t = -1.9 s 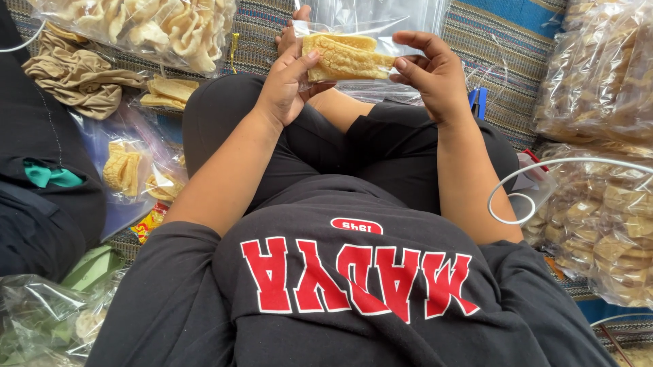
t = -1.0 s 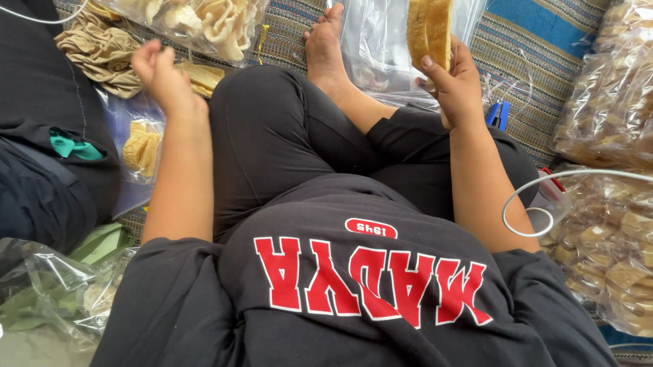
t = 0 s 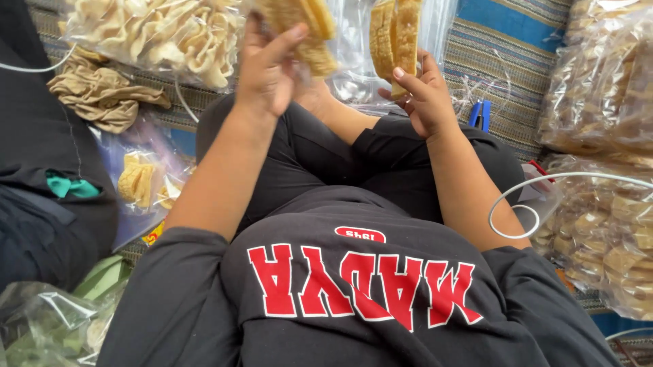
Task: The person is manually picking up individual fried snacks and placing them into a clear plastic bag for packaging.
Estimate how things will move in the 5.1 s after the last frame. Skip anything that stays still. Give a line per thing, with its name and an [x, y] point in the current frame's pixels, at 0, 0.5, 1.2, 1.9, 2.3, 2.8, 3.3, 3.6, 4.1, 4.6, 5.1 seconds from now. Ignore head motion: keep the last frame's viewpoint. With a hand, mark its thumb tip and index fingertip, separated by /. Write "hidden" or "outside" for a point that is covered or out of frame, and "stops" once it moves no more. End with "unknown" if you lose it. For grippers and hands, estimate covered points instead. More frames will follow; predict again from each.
small packet of long fried crackers: [396, 41] [383, 60] [410, 30] [378, 24] [527, 21] [471, 19] [424, 64] [415, 68] [401, 74] [402, 39] [453, 21]
small packet of ridged fried crackers: [299, 29] [373, 50] [353, 39] [364, 52] [515, 23] [477, 33] [418, 75] [402, 74] [391, 78] [377, 36] [165, 128]
large clear plastic bag: [367, 41] [367, 41] [367, 41] [367, 41] [367, 41] [367, 41] [390, 18] [388, 19] [382, 9] [397, 22] [397, 22]
left hand: [298, 35]/[277, 6] [371, 81]/[384, 73] [344, 52]/[345, 38] [355, 63]/[344, 41] [372, 66]/[372, 53] [366, 74]/[354, 66] [356, 41]/[386, 17] [358, 35]/[391, 11] [356, 48]/[387, 25] [374, 66]/[365, 43] [167, 140]/[138, 129]
right hand: [399, 74]/[406, 47] [403, 63]/[384, 60] [414, 58]/[428, 37] [359, 91]/[392, 39] [516, 28]/outside [473, 54]/[497, 33] [443, 100]/[445, 62] [410, 93]/[434, 72] [410, 101]/[418, 65] [401, 72]/[408, 35] [462, 46]/[468, 22]

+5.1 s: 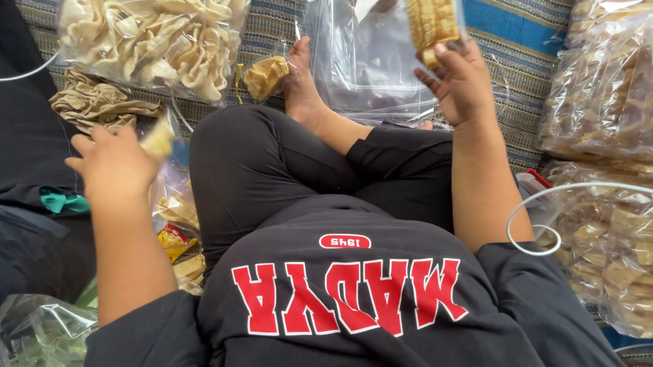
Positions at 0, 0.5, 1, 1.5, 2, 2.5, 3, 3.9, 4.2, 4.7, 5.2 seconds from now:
small packet of long fried crackers: [434, 25] [416, 71] [375, 21] outside outside [420, 9] stops
small packet of ridged fried crackers: [156, 141] [116, 135] [116, 135] [116, 135] [116, 135] [116, 135] [136, 162] hidden hidden [134, 116] [134, 116]
small packet of curved fried crackers: hidden hidden hidden hidden hidden hidden hidden hidden hidden [92, 125] [356, 70]
large clear plastic bag: [372, 51] [372, 51] outside outside outside [365, 43] stops
left hand: [156, 153]/[128, 143] [325, 49]/[361, 25] [359, 41]/[397, 16] [334, 44]/[370, 21] [331, 46]/[367, 19] [320, 18]/outside [140, 176]/[108, 161] [157, 88]/[130, 80] [146, 79]/[125, 82] [94, 144]/[70, 165] [330, 69]/[318, 39]
right hand: [440, 51]/[446, 27] [443, 72]/[440, 65] [386, 50]/[385, 44] [419, 28]/[430, 22] [424, 38]/[444, 34] [363, 63]/[364, 55] [456, 88]/[455, 80] [440, 70]/[443, 59] [440, 58]/[441, 47] [417, 56]/[417, 45] [397, 81]/[390, 51]

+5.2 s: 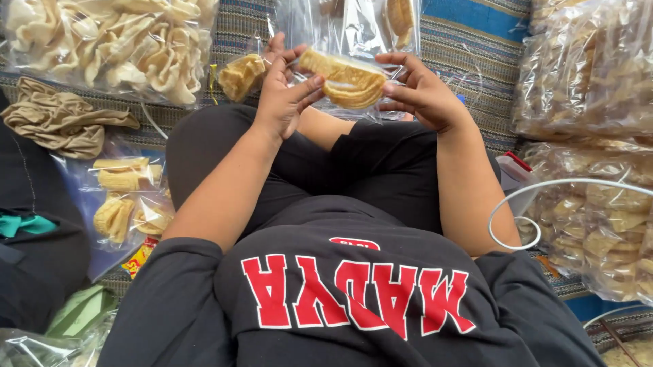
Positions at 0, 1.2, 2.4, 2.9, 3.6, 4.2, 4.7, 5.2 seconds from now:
small packet of curved fried crackers: [344, 80] [359, 71] [323, 53] [366, 22] [370, 46] [393, 1] [393, 1] [384, 57]
large clear plastic bag: [352, 36] [352, 36] [352, 36] [352, 36] [352, 22] [353, 21] [356, 27] [351, 48]
left hand: [318, 80]/[304, 49] [364, 120]/[356, 64] [313, 61]/[314, 44] [332, 58]/[311, 40] [341, 67]/[363, 29] [339, 69]/[328, 35] [325, 70]/[326, 55] [258, 74]/[236, 52]
right hand: [386, 91]/[378, 60] [387, 57]/[386, 63] [355, 97]/[365, 55] [402, 64]/[413, 21] [392, 69]/[401, 51] [395, 41]/[410, 43] [398, 42]/[417, 50] [402, 61]/[407, 57]

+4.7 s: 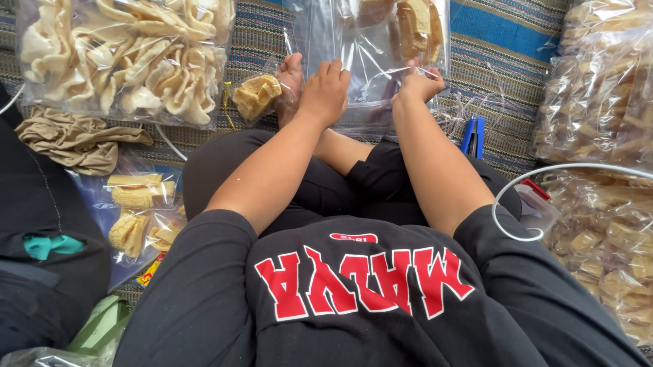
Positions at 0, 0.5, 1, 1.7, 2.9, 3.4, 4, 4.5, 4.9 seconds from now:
small packet of curled fried crackers: [256, 96] [256, 96] [256, 152] [365, 188] [340, 163] [316, 161] [346, 176] [352, 169] [340, 168]
small packet of curved fried crackers: [412, 29] [408, 94] stops
large clear plastic bag: [372, 51] [369, 79] stops
left hand: [340, 93]/[342, 79] [274, 101]/[253, 80] [280, 117]/[288, 88] [360, 168]/[370, 168] [337, 113]/[335, 105] [339, 116]/[299, 100] [346, 126]/[338, 109] [343, 117]/[333, 111] [341, 118]/[327, 97]
right hand: [413, 62]/[432, 70] [421, 87]/[425, 81] [420, 110]/[422, 100] [380, 132]/[369, 122] [359, 152]/[365, 126] [340, 176]/[340, 155] [356, 155]/[361, 121] [361, 143]/[371, 120] [361, 141]/[368, 119]

